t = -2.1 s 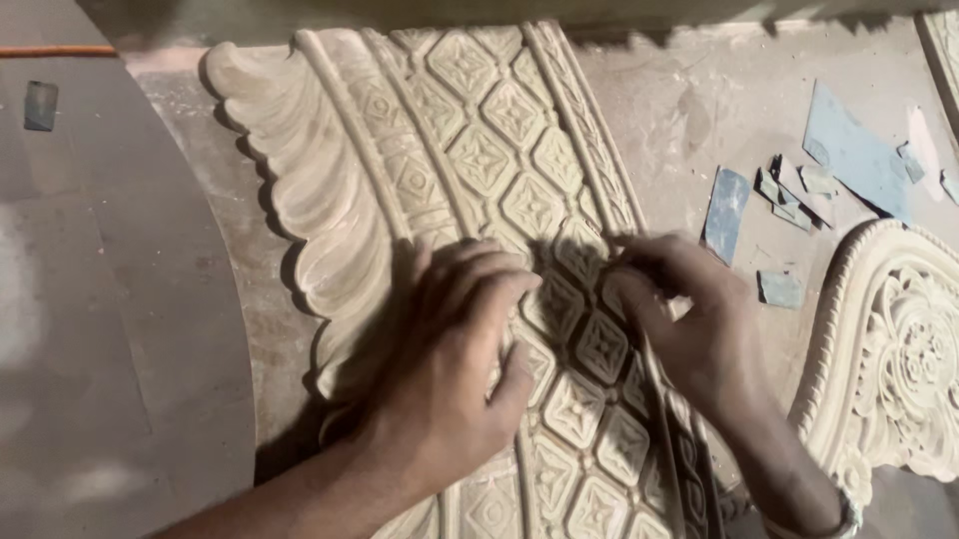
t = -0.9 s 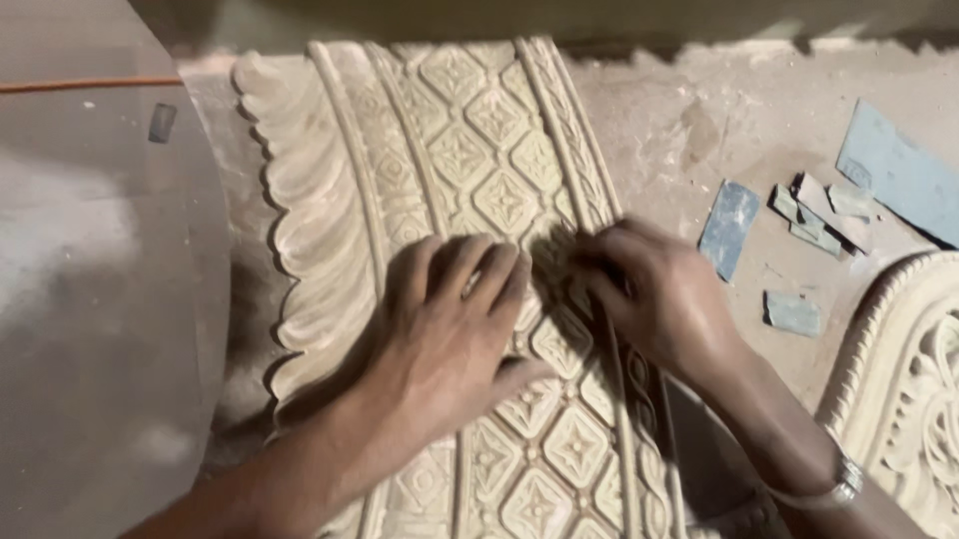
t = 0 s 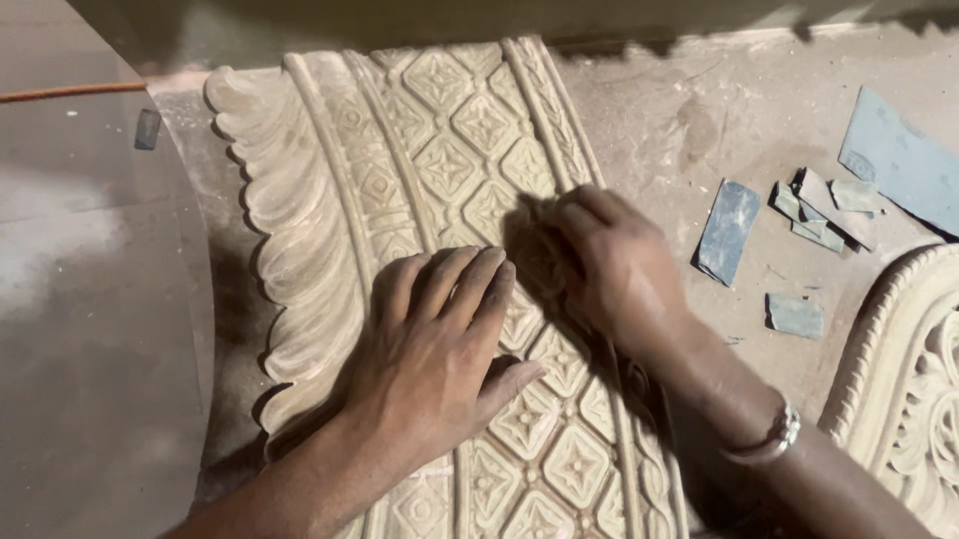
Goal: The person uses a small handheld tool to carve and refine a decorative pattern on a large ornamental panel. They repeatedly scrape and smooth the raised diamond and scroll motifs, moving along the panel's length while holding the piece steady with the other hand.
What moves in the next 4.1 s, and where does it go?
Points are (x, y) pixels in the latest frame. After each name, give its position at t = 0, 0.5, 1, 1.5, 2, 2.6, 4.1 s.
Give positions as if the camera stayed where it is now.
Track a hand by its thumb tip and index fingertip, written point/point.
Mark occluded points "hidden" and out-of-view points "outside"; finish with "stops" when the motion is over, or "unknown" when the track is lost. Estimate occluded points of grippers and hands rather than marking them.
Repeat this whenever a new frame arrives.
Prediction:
small folded grey sandpaper piece: (542, 213) (564, 228) (562, 247) (564, 260) (563, 246) (549, 241) (524, 262)
left hand: (537, 372)/(493, 270) (548, 351)/(522, 249) (550, 343)/(530, 243) (541, 343)/(528, 258) (544, 348)/(531, 268) (544, 354)/(499, 230) (529, 278)/(534, 267)
right hand: (547, 250)/(548, 221) (571, 260)/(572, 242) (569, 273)/(554, 237) (592, 291)/(579, 264) (566, 288)/(565, 266) (514, 273)/(519, 244) (623, 241)/(605, 230)

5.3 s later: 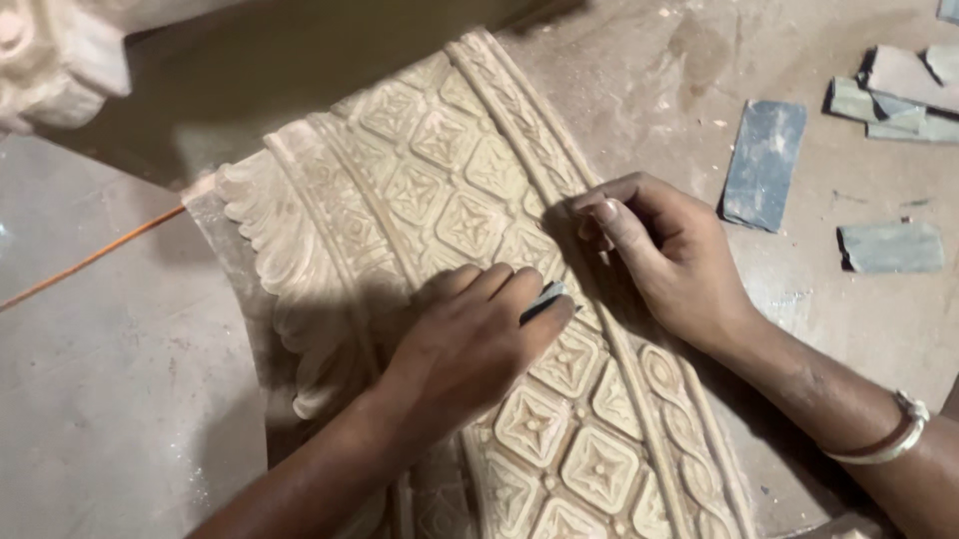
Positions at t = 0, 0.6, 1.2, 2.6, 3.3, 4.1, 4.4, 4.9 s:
small folded grey sandpaper piece: (544, 299) (543, 279) (504, 256) (457, 239) (430, 231) (438, 274) (420, 302) (440, 202)
left hand: (528, 324)/(559, 309) (527, 296)/(538, 312) (449, 279)/(491, 289) (397, 230)/(409, 224) (367, 223)/(374, 210) (360, 216)/(374, 210) (358, 208)/(371, 202) (387, 232)/(384, 203)
right hand: (600, 209)/(583, 210) (588, 227)/(571, 225) (502, 326)/(484, 291) (483, 273)/(470, 250) (470, 286)/(451, 256) (454, 306)/(437, 281) (437, 335)/(415, 306) (474, 237)/(455, 212)

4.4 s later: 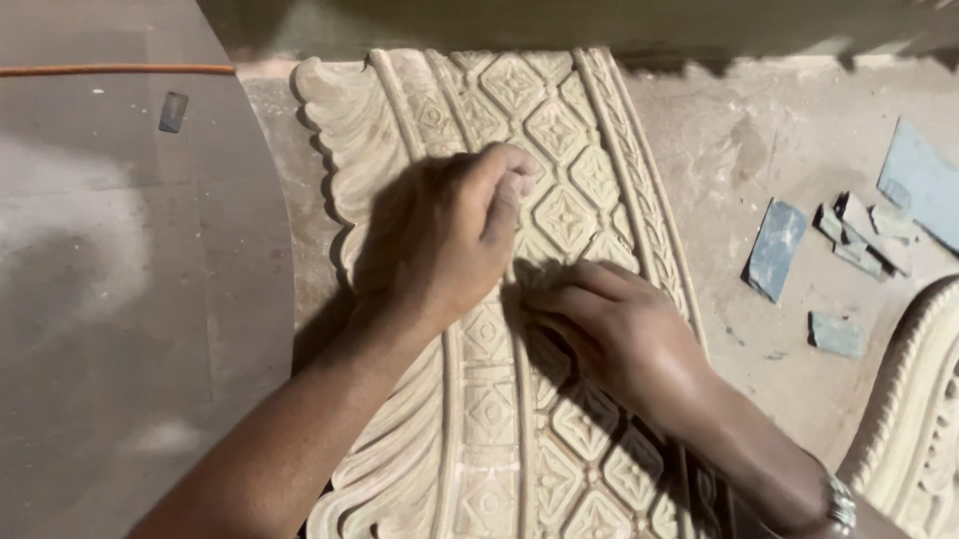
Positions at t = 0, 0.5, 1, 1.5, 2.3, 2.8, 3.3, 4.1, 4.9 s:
small folded grey sandpaper piece: (530, 277) (548, 195) (534, 192) (587, 189) (566, 215) (618, 206) (571, 210) (573, 170) (561, 164)
left hand: (516, 173)/(520, 172) (513, 204)/(520, 177) (518, 210)/(523, 177) (518, 246)/(536, 222) (518, 249)/(531, 215) (570, 297)/(565, 216) (532, 247)/(534, 198) (551, 258)/(528, 203) (545, 245)/(540, 191)
right hand: (538, 311)/(525, 280) (571, 235)/(560, 208) (551, 233)/(547, 210) (591, 230)/(586, 202) (577, 230)/(567, 202) (629, 238)/(631, 214) (571, 258)/(575, 224) (574, 198)/(571, 179) (569, 193)/(577, 177)

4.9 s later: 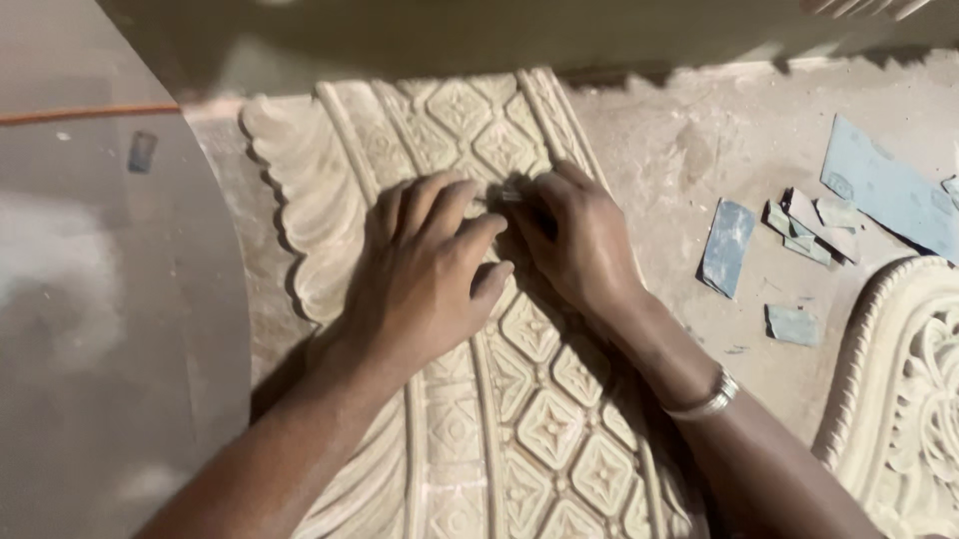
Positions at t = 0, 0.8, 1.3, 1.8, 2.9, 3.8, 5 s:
small folded grey sandpaper piece: (512, 192) (624, 317) (536, 215) (522, 209) (459, 198) (470, 190) (503, 167)
left hand: (504, 270)/(494, 219) (518, 284)/(490, 207) (487, 262)/(477, 220) (455, 232)/(453, 194) (420, 212)/(428, 171) (422, 212)/(418, 157) (428, 212)/(435, 166)
right hand: (523, 218)/(528, 202) (661, 322)/(662, 310) (559, 254)/(552, 219) (539, 240)/(528, 208) (486, 238)/(473, 220) (486, 212)/(472, 198) (512, 202)/(505, 187)

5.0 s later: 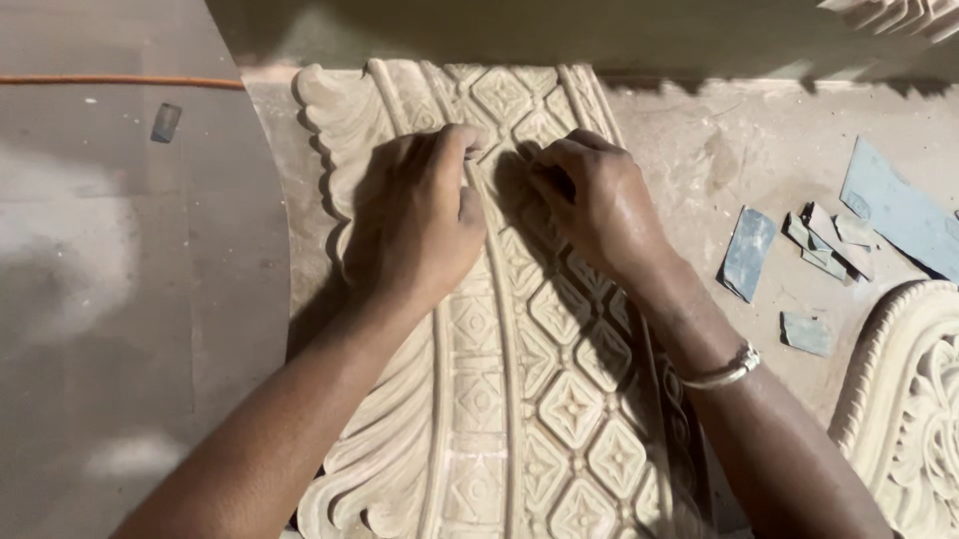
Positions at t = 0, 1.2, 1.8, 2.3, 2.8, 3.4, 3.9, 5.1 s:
small folded grey sandpaper piece: (530, 153) (519, 131) (503, 142) (486, 142) (487, 144) (558, 123) hidden (525, 115)
left hand: (460, 185)/(471, 141) (473, 199)/(468, 148) (466, 187)/(466, 136) (459, 186)/(455, 124) (458, 182)/(457, 118) (482, 200)/(470, 136) (503, 220)/(489, 143) (512, 225)/(500, 165)
right hand: (536, 187)/(530, 173) (533, 163)/(530, 158) (520, 152)/(523, 151) (514, 147)/(504, 144) (504, 151)/(492, 141) (558, 137)/(563, 127) (519, 143)/(517, 140) (529, 155)/(522, 129)

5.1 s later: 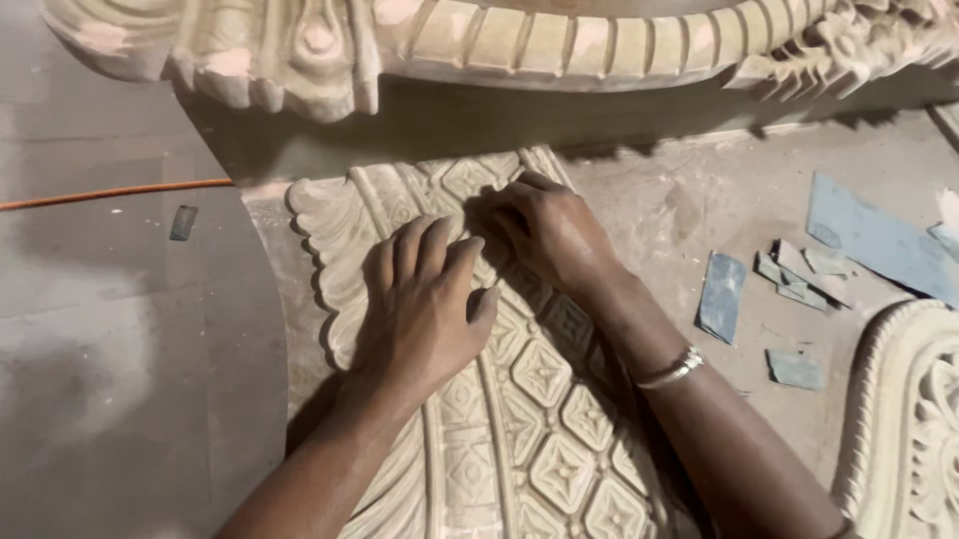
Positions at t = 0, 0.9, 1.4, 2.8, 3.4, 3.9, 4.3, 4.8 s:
small folded grey sandpaper piece: (487, 198) (491, 186) (491, 175) hidden (484, 215) (502, 210) (514, 206) (506, 193)
left hand: (489, 296)/(471, 243) (484, 291)/(465, 247) (482, 293)/(464, 247) (456, 261)/(455, 238) (461, 244)/(458, 207) (462, 246)/(461, 206) (493, 256)/(473, 203) (491, 260)/(476, 209)
right hand: (496, 231)/(487, 209) (495, 194)/(499, 197) (492, 192)/(488, 196) (488, 232)/(485, 228) (481, 233)/(481, 209) (491, 214)/(484, 193) (524, 222)/(523, 204) (516, 217)/(518, 196)

